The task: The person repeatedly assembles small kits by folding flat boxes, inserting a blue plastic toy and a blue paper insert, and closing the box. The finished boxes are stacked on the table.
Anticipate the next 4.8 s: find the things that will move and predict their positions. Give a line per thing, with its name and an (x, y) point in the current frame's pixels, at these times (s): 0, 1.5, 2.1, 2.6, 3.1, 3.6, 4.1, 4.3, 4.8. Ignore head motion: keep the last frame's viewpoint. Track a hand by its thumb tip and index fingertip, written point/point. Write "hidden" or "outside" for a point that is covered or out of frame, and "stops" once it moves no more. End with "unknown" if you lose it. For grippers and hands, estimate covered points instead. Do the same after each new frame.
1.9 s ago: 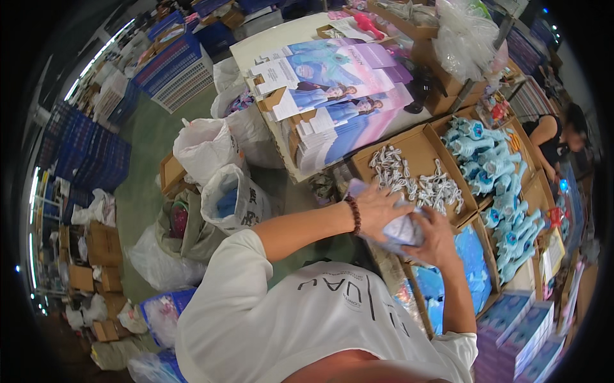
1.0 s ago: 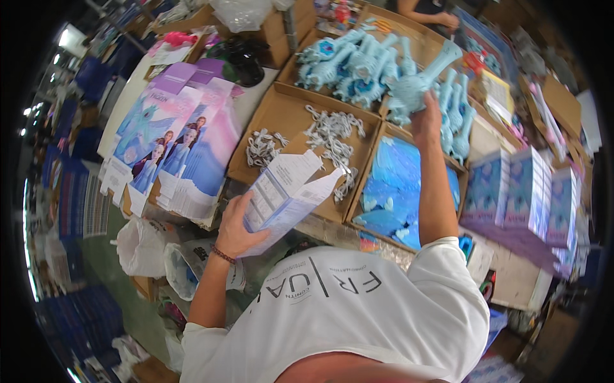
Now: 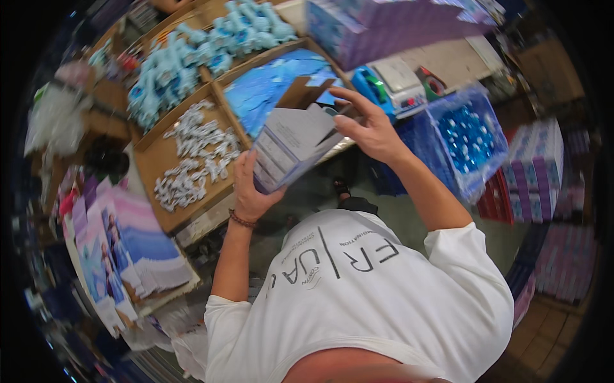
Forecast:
purple and blue printed toy box: (293, 144) (359, 120) (319, 144) (279, 155) (279, 149) stops
light blue plastic toy wand: hidden (357, 123) (327, 135) (295, 150) stops
blue bottles with white caps: hidden hidden (335, 122) (274, 164) stops
blue wing-shaped insert: hidden hidden hidden (252, 89) (252, 89) (247, 83) (237, 96) (251, 89) (322, 73)
left hand: (281, 186)/(255, 151) (358, 147)/(345, 115) (335, 162)/(303, 119) (291, 189)/(248, 150) (235, 130)/(227, 113) (235, 102)/(239, 92) (237, 98)/(249, 98) (216, 143)/(212, 135) (191, 173)/(188, 168)
right hand: (335, 121)/(329, 92) (440, 146)/(447, 145) (351, 141)/(336, 93) (309, 80)/(304, 80) (290, 69)/(267, 73) (308, 51)/(297, 51) (269, 97)/(252, 95) (279, 87)/(270, 80) (351, 72)/(349, 66)

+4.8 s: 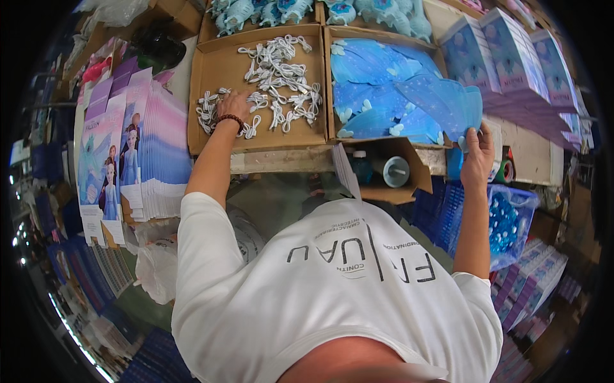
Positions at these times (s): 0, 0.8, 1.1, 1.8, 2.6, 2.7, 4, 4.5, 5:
purple and blue printed toy box: (380, 170) (380, 170) (380, 170) (376, 167) (382, 171) (390, 173) (378, 171) (407, 164) (524, 138)
blue wing-shaped insert: (444, 102) (469, 115) (479, 126) (445, 156) (401, 192) (402, 189) hidden hidden hidden
coiled white cable: (223, 98) (212, 90) (357, 152) (362, 166) (365, 176) (367, 183) hidden hidden hidden
left hand: (247, 102)/(246, 94) (222, 83)/(218, 76) (342, 153)/(341, 140) (367, 195)/(374, 156) (377, 206)/(364, 179) (378, 210)/(368, 185) (375, 196)/(380, 179) (398, 200)/(397, 138) (385, 138)/(370, 84)
right hand: (472, 128)/(472, 118) (501, 149)/(504, 134) (529, 149)/(535, 129) (398, 186)/(393, 181) (434, 186)/(429, 154) (429, 181)/(425, 154) (392, 181)/(395, 161) (419, 204)/(444, 161) (542, 150)/(557, 143)

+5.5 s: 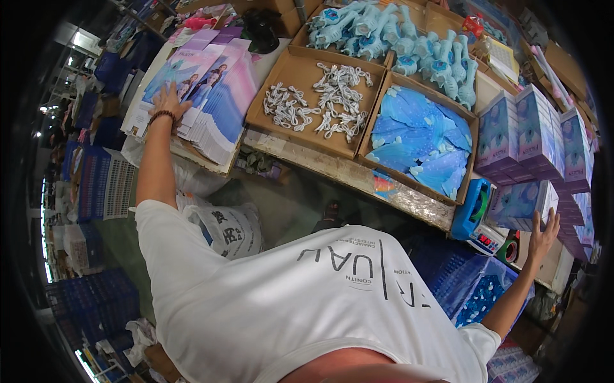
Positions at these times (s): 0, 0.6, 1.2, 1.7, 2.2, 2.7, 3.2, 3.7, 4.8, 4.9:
purple and blue printed toy box: (175, 79) (181, 74) (403, 179) (378, 181) (411, 203) (394, 200) (399, 205) (406, 200) (386, 164) (381, 161)
left hand: (187, 102)/(175, 83) (176, 94)/(173, 85) (373, 170)/(377, 162) (386, 205)/(399, 176) (392, 191)/(421, 162) (396, 170)/(405, 130) (403, 174)/(411, 136) (391, 180)/(406, 145) (366, 182)/(381, 160) (362, 180)/(377, 158)
right hand: (540, 214)/(553, 208) (515, 224)/(520, 213) (404, 205)/(418, 190) (392, 210)/(393, 212) (430, 184)/(429, 165) (410, 186)/(419, 167) (419, 199)/(419, 172) (479, 221)/(482, 222) (410, 173)/(401, 183) (399, 168)/(391, 183)

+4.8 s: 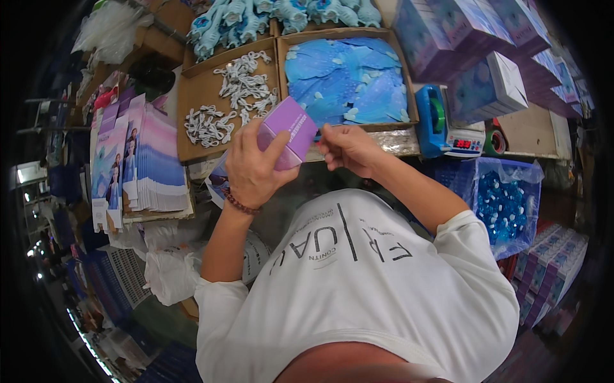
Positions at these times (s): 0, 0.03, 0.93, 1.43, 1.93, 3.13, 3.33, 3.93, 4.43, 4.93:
purple and blue printed toy box: (273, 144) (269, 144) (237, 99) (258, 149) (257, 144) (344, 123) (370, 127) (366, 134) (382, 140) (381, 144)
light blue plastic toy wand: hidden hidden outside outside outside (381, 113) (385, 131) (378, 134) (387, 135) (391, 139)
left hand: (291, 160)/(288, 133) (286, 160)/(283, 134) (190, 124)/(162, 102) (256, 173)/(228, 143) (256, 173)/(225, 144) (320, 155)/(309, 110) (348, 155)/(348, 109) (369, 160)/(349, 119) (378, 169)/(363, 129) (369, 171)/(372, 130)
right hand: (335, 125)/(332, 139) (320, 127)/(322, 145) (290, 114)/(271, 71) (315, 0)/outside outside (399, 119)/(403, 90) (399, 144)/(407, 109) (460, 188)/(459, 183) (455, 193)/(458, 188) (498, 160)/(515, 156)

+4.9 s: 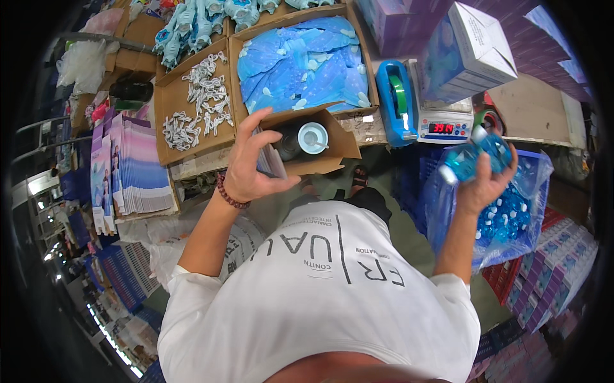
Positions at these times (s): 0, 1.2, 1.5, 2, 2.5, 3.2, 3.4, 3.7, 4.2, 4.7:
purple and blue printed toy box: (299, 146) (218, 149) stops
light blue plastic toy wand: (312, 138) (230, 144) stops
blue bottles with white caps: (476, 157) (225, 152) stops
blue wing-shaped insert: hidden (258, 58) (258, 58) (251, 67) (191, 99) (170, 125) (146, 158) (161, 178) (217, 122) (223, 38)
left hand: (292, 175)/(276, 134) (217, 131)/(208, 111) (258, 79)/(251, 68) (245, 79)/(231, 76) (185, 98)/(192, 94) (164, 125)/(168, 122) (141, 162)/(143, 160) (162, 191)/(162, 183) (216, 125)/(215, 120) (195, 148)/(196, 146)
right hand: (478, 153)/(506, 146) (293, 45)/(295, 39) (263, 54)/(267, 47) (251, 67)/(256, 63) (196, 84)/(201, 84) (171, 91)/(177, 93) (179, 133)/(181, 132) (187, 148)/(169, 141) (233, 114)/(230, 114) (248, 21)/(250, 20)

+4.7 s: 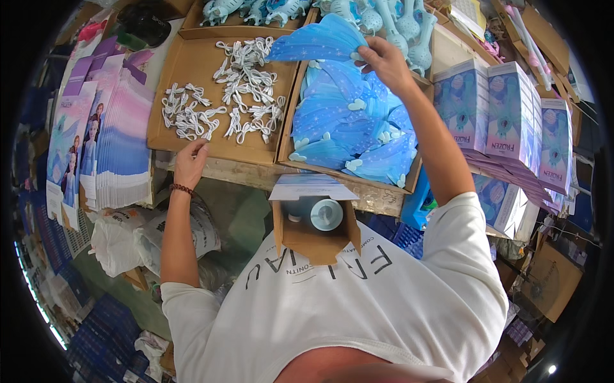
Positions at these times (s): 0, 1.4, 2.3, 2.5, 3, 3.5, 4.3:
purple and blue printed toy box: (315, 216) (315, 216) (315, 216) (304, 216) (312, 225) (322, 229) (322, 217)
blue wing-shaped insert: (321, 43) (413, 108) (345, 242) (335, 246) (321, 252) (328, 248) hidden
left hand: (205, 145)/(204, 140) (209, 121)/(206, 108) (287, 251)/(283, 195) (299, 242)/(302, 204) (302, 249)/(295, 220) (303, 242)/(313, 231) (312, 227)/(316, 222)
right hand: (362, 48)/(359, 45) (416, 124)/(419, 116) (393, 219)/(378, 207) (337, 238)/(341, 232) (348, 247)/(340, 210) (350, 247)/(357, 215) (334, 247)/(334, 215)

